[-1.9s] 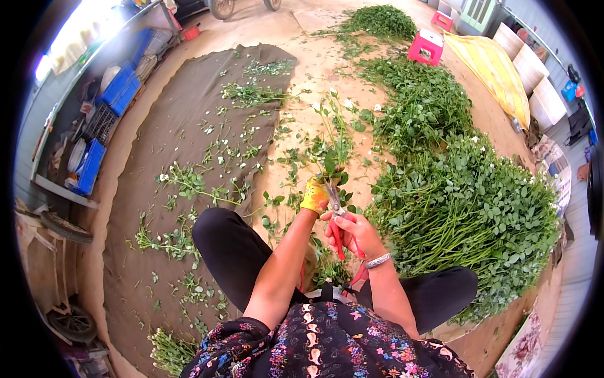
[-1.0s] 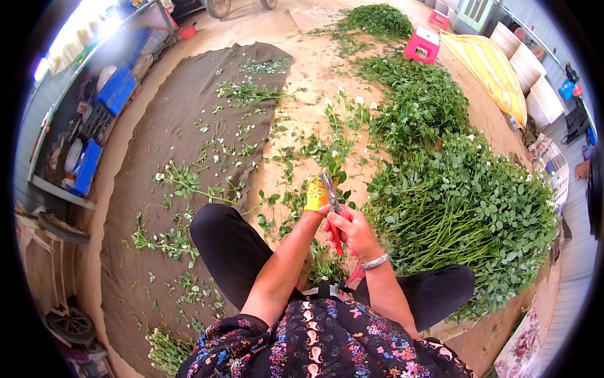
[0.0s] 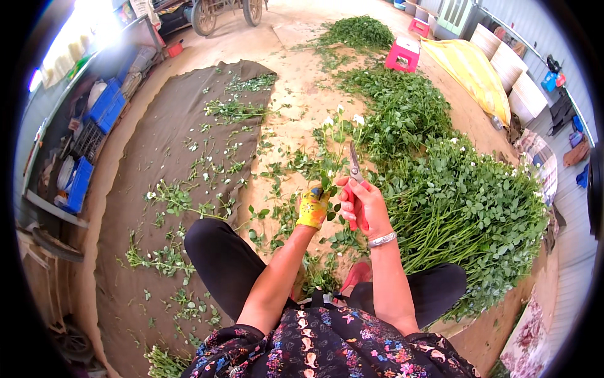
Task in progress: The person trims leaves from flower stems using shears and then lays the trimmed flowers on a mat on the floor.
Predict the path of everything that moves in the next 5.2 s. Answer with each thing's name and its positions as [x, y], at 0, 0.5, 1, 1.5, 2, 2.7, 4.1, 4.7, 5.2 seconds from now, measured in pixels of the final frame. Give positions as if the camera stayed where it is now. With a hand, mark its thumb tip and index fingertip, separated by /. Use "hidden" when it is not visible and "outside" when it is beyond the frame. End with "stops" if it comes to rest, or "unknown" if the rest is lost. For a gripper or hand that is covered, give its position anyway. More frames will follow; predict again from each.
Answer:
red-handled pruning shears: [356, 181] [350, 178] [353, 181] [373, 178] [362, 195] [355, 198] [358, 215] [363, 212] hidden
leafy white flower stem: [330, 165] [331, 169] [317, 162] [141, 146] [183, 208] [186, 210] hidden hidden hidden
bunch of white flower stems: [178, 200] [178, 200] [178, 200] [178, 200] [179, 204] [179, 207] [208, 157] stops
left hand: [330, 192]/[329, 190] [327, 194]/[322, 187] [320, 182]/[315, 181] [139, 145]/[140, 145] [173, 211]/[174, 214] [207, 215]/[201, 223] [229, 156]/[228, 160] [301, 184]/[300, 171] [268, 207]/[261, 200]
right hand: [354, 180]/[340, 181] [350, 173]/[335, 178] [353, 178]/[338, 180] [376, 175]/[360, 171] [361, 195]/[351, 193] [351, 201]/[346, 198] [354, 222]/[351, 221] stops

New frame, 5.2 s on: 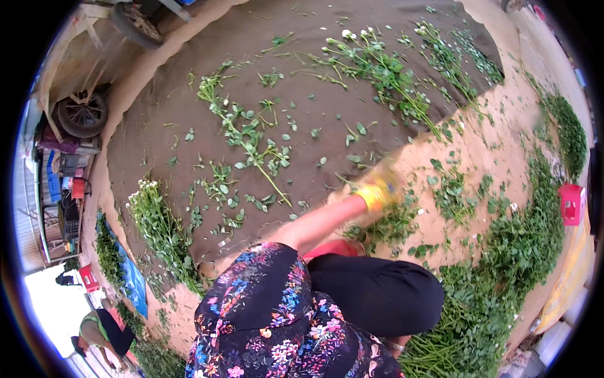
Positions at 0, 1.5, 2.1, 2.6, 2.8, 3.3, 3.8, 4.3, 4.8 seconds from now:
red-handled pruning shears: hidden hidden outside [459, 329] [472, 326] [493, 318] [474, 334] [468, 328] [467, 324]
leafy white flower stem: hidden hidden outside [513, 254] [502, 241] [505, 223] [380, 64] [370, 66] [369, 69]
left hand: [390, 190]/[392, 174] [320, 146]/[331, 134] [502, 332]/[511, 315] [497, 290]/[497, 288] [482, 278]/[485, 273] [487, 253]/[492, 243] [399, 81]/[399, 80] [372, 76]/[368, 76] [370, 87]/[365, 80]
right hand: [420, 306]/[421, 299] [467, 345]/[465, 345] outside [457, 335]/[471, 331] [463, 332]/[479, 328] [484, 320]/[498, 317] [467, 334]/[477, 328] [462, 327]/[469, 322] [457, 326]/[466, 319]

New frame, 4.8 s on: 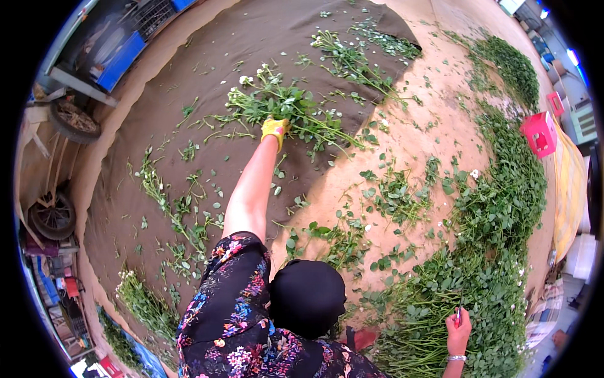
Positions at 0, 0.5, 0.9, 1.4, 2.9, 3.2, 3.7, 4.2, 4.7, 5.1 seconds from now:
red-handled pruning shears: [459, 316] [455, 319] [453, 323] [439, 241] [357, 104] [336, 133] [319, 143] [326, 115] [328, 125] [324, 133]
bunch of white flower stems: [288, 112] [287, 111] [285, 112] [286, 119] [286, 119] [286, 119] [278, 112] [285, 95] [286, 101] [280, 105]
leafy white flower stem: [353, 64] [353, 64] [353, 64] [353, 64] [316, 67] [292, 110] hidden hidden hidden hidden
left hand: [288, 124]/[283, 117] [310, 131]/[325, 118] [305, 134]/[315, 125] [288, 152]/[274, 135] [293, 155]/[277, 145] stops
right hand: [449, 321]/[457, 311] [445, 323]/[454, 314] [444, 325]/[451, 318] [438, 251]/[441, 241] [357, 111]/[354, 98] [336, 139]/[334, 129] [326, 152]/[325, 139] [326, 129]/[324, 122] [335, 126]/[332, 123] [328, 137]/[325, 129]

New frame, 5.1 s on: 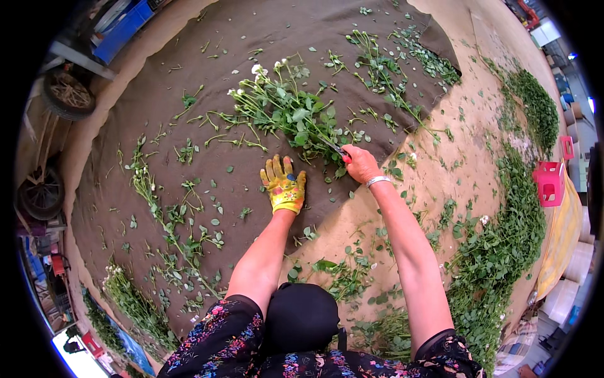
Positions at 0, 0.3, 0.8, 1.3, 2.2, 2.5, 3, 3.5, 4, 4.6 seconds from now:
red-handled pruning shears: [342, 153] [388, 157] [456, 367] outside [463, 363] [473, 370] [460, 356] [468, 344] [464, 338] [482, 359]
bunch of white flower stems: [297, 115] [307, 132] stops
long white flower stem: hidden hidden hidden hidden [482, 352] [515, 337] [504, 301] [482, 292] [477, 300] [475, 323]
left hand: [302, 173]/[287, 157] [302, 170]/[285, 155] [292, 166]/[286, 141] [455, 295]/[472, 267] [421, 342]/[436, 323] [456, 361]/[469, 337] [483, 326]/[486, 316] [472, 306]/[476, 293] [463, 315]/[470, 292] [455, 335]/[456, 324]
right hand: [346, 159]/[344, 148] [378, 170]/[391, 152] [452, 372]/[453, 370] outside [456, 363]/[460, 363] [465, 371]/[476, 370] [453, 356]/[466, 352] [458, 349]/[465, 345] [462, 336]/[461, 334] [474, 362]/[479, 354]

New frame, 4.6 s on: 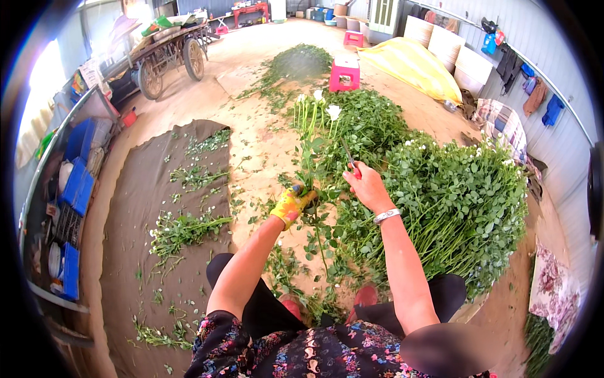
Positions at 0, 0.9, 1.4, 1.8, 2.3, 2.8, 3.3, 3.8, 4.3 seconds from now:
red-handled pruning shears: [353, 165] [347, 150] [346, 138] [344, 139] [341, 139] [343, 139] [351, 126] [360, 122] [358, 120]
long white flower stem: [313, 175] [314, 170] [318, 169] [317, 168] [319, 168] [320, 168] [326, 165] [330, 166] [332, 165]
left hand: [315, 192]/[314, 191] [320, 191]/[314, 189] [327, 193]/[318, 190] [324, 193]/[318, 193] [325, 192]/[319, 191] [326, 192]/[320, 190] [330, 193]/[326, 188] [333, 195]/[328, 192] [338, 194]/[330, 191]
right hand: [346, 174]/[351, 168] [342, 158]/[349, 151] [342, 147]/[352, 147] [340, 150]/[349, 151] [338, 149]/[351, 151] [342, 148]/[354, 146] [357, 135]/[361, 128] [373, 130]/[368, 125] [374, 127]/[373, 125]

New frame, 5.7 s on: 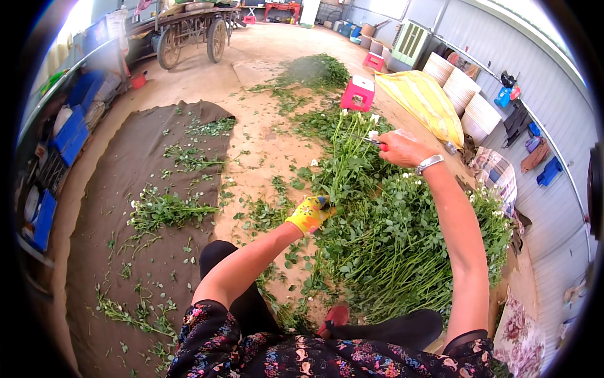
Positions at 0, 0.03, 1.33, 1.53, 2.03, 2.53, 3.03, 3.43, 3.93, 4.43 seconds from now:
red-handled pruning shears: [378, 144] [378, 144] [383, 159] [385, 158] [376, 145] [363, 136] [413, 165] [327, 216] [310, 225] hidden
long white flower stem: [339, 178] [340, 178] [342, 179] [341, 177] [342, 179] [332, 184] [246, 164] [94, 284] [149, 365] [158, 333]
left hand: [338, 209]/[329, 205] [339, 209]/[330, 206] [339, 210]/[331, 206] [338, 210]/[330, 206] [340, 212]/[334, 207] [339, 220]/[327, 205] [242, 161]/[241, 160] [84, 283]/[84, 279] [136, 364]/[135, 364] [175, 339]/[180, 347]
right hand: [386, 151]/[385, 146] [386, 152]/[384, 146] [396, 163]/[397, 162] [397, 161]/[397, 160] [382, 150]/[377, 136] [379, 145]/[380, 141] [408, 170]/[410, 161] [330, 220]/[325, 210] [312, 230]/[306, 222] [326, 237]/[321, 231]

